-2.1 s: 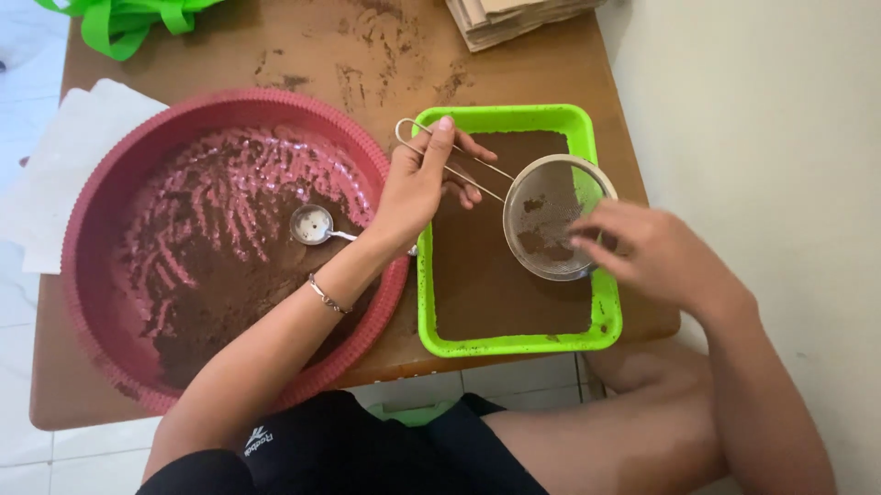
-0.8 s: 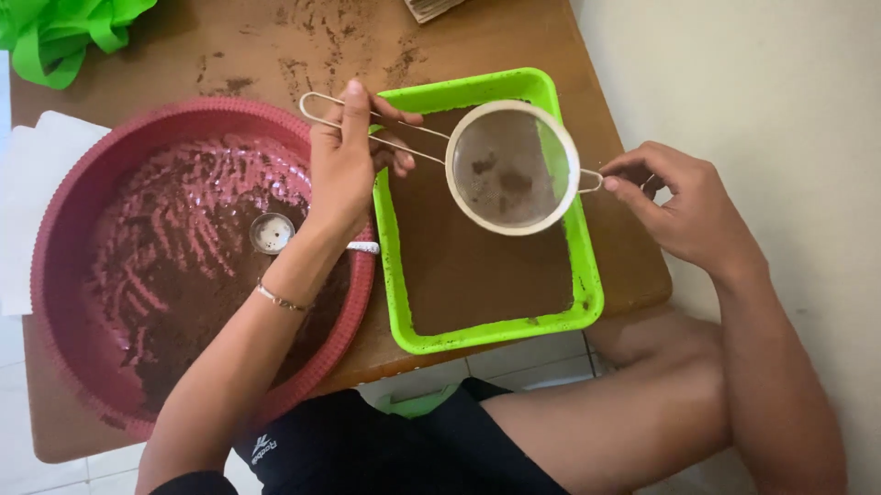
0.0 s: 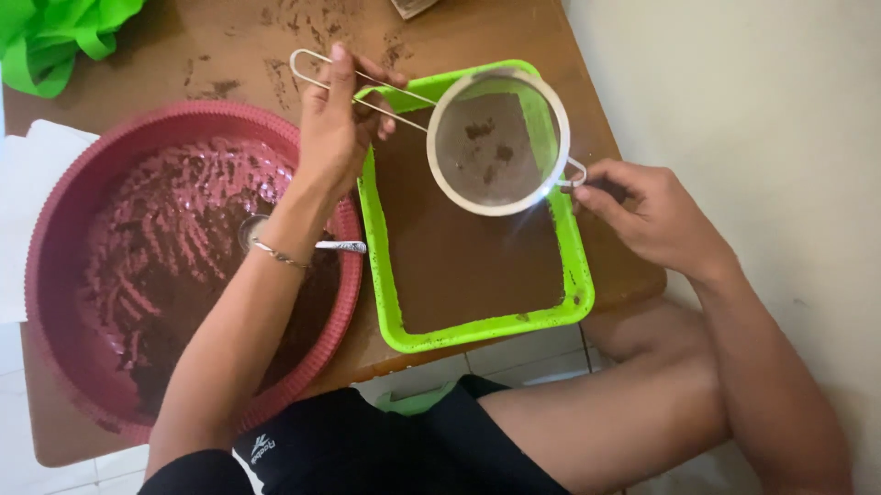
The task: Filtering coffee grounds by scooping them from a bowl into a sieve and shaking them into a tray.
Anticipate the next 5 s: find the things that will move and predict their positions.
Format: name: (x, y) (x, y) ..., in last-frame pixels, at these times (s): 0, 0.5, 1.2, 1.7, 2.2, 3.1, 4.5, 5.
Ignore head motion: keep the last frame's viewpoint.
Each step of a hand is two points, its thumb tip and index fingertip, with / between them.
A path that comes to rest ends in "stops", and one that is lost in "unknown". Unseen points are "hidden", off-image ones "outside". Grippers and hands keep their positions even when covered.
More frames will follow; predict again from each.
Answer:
metal mesh sieve with wire handle: (497, 142) (479, 148) (510, 242) (524, 227) (521, 217) (339, 254) outside outside
metal spoon: (322, 245) (322, 245) (322, 245) (322, 245) (322, 245) (322, 245) (258, 269) (234, 321)
left hand: (340, 50)/(376, 76) (338, 58)/(370, 85) (376, 137)/(403, 167) (369, 152)/(403, 173) (368, 165)/(406, 182) (163, 233)/(223, 235) outside outside
right hand: (580, 198)/(570, 194) (607, 171)/(596, 154) (618, 159)/(597, 156) (621, 158)/(599, 156) (620, 163)/(601, 155) (593, 179)/(583, 166) (343, 270)/(332, 254) (321, 308)/(325, 300)

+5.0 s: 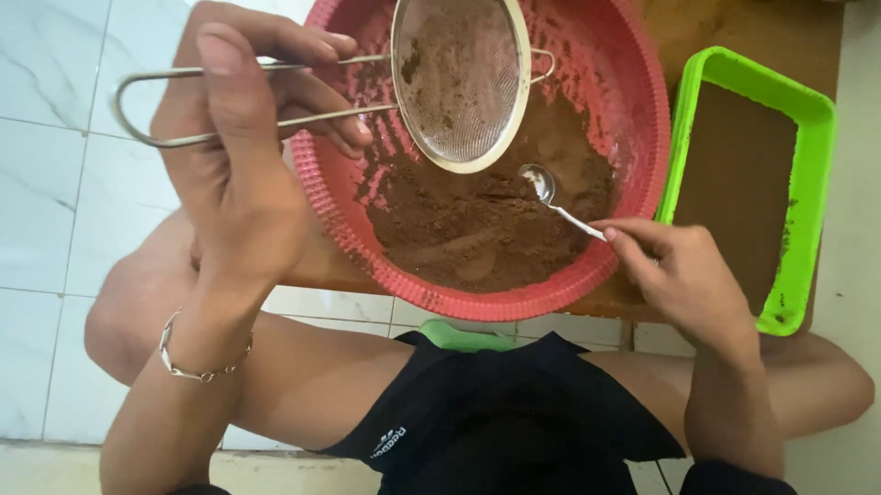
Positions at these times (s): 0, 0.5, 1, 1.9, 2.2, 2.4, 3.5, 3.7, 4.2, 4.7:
metal mesh sieve with wire handle: (458, 76) (451, 75) (493, 114) (512, 137) (505, 120) (462, 69) (431, 62) (444, 73) (473, 119) (475, 108)
metal spoon: (570, 217) (584, 201) (568, 154) (586, 130) (680, 104) (711, 127) (589, 182) (635, 158) (576, 124) (666, 126)
left hand: (215, 58)/(301, 49) (230, 60)/(308, 56) (276, 73)/(355, 81) (253, 61)/(340, 82) (233, 52)/(321, 80) (217, 34)/(255, 45) (206, 35)/(259, 47) (235, 46)/(286, 52) (279, 67)/(330, 82) (266, 56)/(332, 74)
right hand: (615, 241)/(600, 232) (650, 218)/(621, 214) (640, 179)/(611, 167) (662, 179)/(645, 145) (749, 168)/(731, 136) (774, 180)/(750, 151) (661, 202)/(632, 186) (723, 186)/(692, 167) (645, 156)/(639, 116) (733, 176)/(747, 116)

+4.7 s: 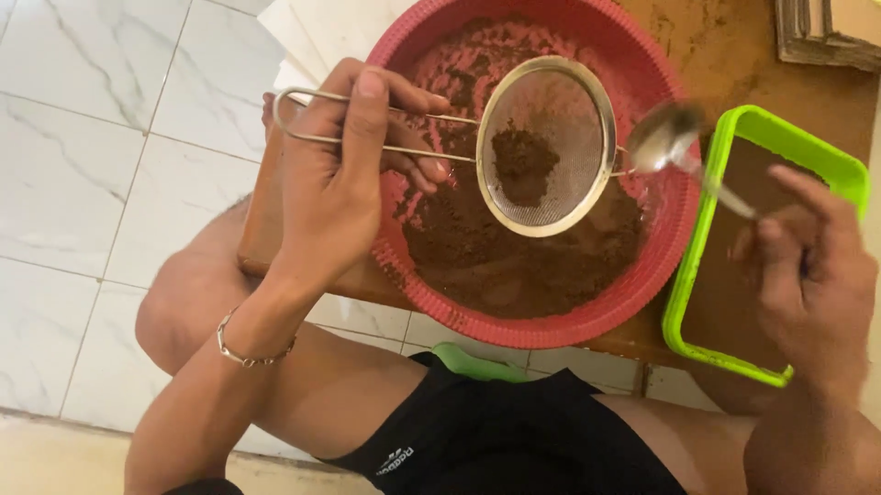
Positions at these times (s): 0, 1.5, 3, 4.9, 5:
metal mesh sieve with wire handle: (545, 146) (555, 130) (571, 178) (563, 165) (555, 170)
metal spoon: (699, 173) (642, 225) stops
left hand: (373, 86)/(416, 103) (370, 90)/(404, 109) (396, 94)/(443, 128) (323, 73)/(390, 100) (326, 78)/(387, 108)
right hand: (763, 226)/(781, 173) (608, 275)/(614, 261) (672, 234)/(658, 208) unknown

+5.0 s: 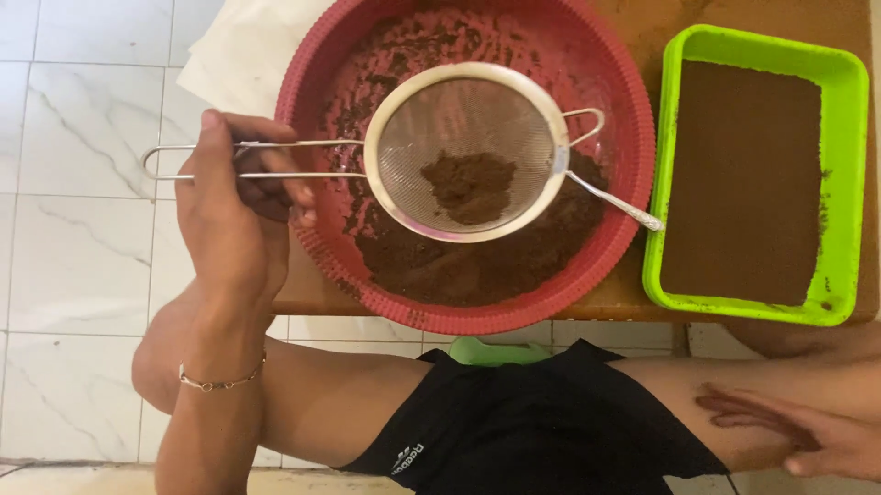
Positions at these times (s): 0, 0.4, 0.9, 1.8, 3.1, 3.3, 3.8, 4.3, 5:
metal mesh sieve with wire handle: (465, 153) (473, 155) (568, 127) (698, 223) (783, 249) (781, 251) (755, 179) (735, 128) (707, 72)
left hand: (203, 121)/(279, 133) (245, 114)/(305, 130) (423, 150)/(445, 140) (567, 184)/(591, 199) (654, 182)/(672, 205) (651, 179)/(669, 201) (645, 110)/(658, 134) (616, 54)/(633, 81) (583, 49)/(595, 54)

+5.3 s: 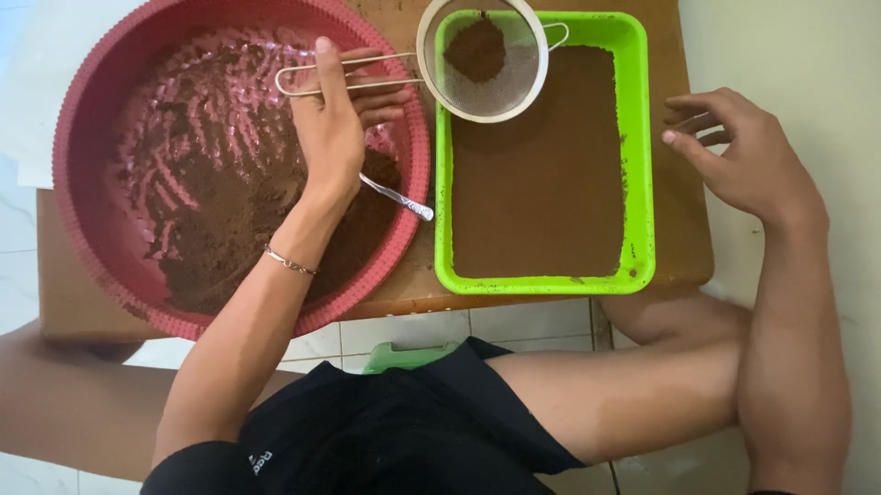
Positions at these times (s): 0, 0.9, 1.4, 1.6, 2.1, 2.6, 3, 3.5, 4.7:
metal mesh sieve with wire handle: (482, 56) (521, 51) (515, 31) (522, 33) (548, 62) (596, 71) (600, 73) (605, 77) (604, 168)
left hand: (325, 49)/(378, 53) (348, 2)/(399, 21) outside/(389, 0) outside outside outside outside outside (483, 25)/(509, 78)
right hand: (671, 141)/(674, 108) (684, 148)/(683, 113) (681, 151)/(678, 120) (682, 154)/(680, 122) (681, 152)/(681, 120) (678, 155)/(678, 127) (675, 155)/(678, 128) (673, 153)/(680, 126) (680, 148)/(679, 113)

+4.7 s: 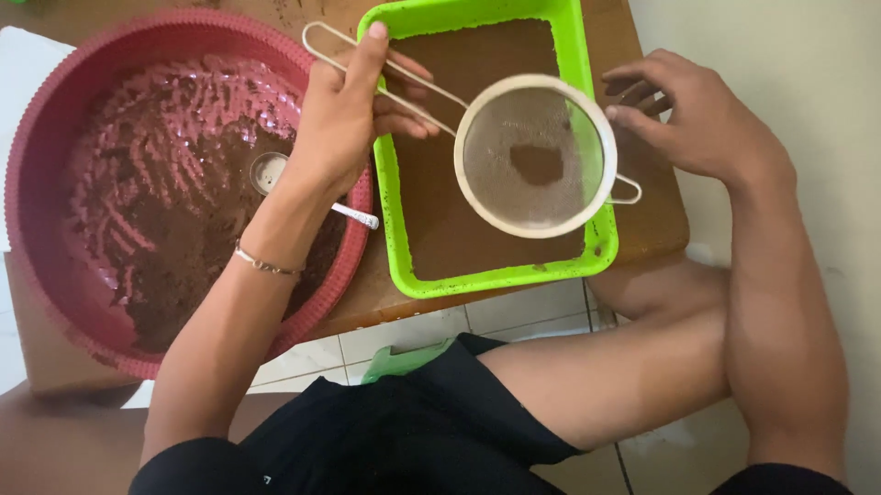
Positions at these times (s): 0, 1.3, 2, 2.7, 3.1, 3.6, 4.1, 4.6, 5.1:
metal mesh sieve with wire handle: (534, 155) (455, 208) (437, 227) (409, 108) (406, 88) (427, 55) (429, 49) (422, 27) (430, 37)
left hand: (376, 32)/(421, 79) (283, 102)/(328, 139) (277, 97)/(311, 137) (212, 2)/(264, 49) outside outside outside outside outside

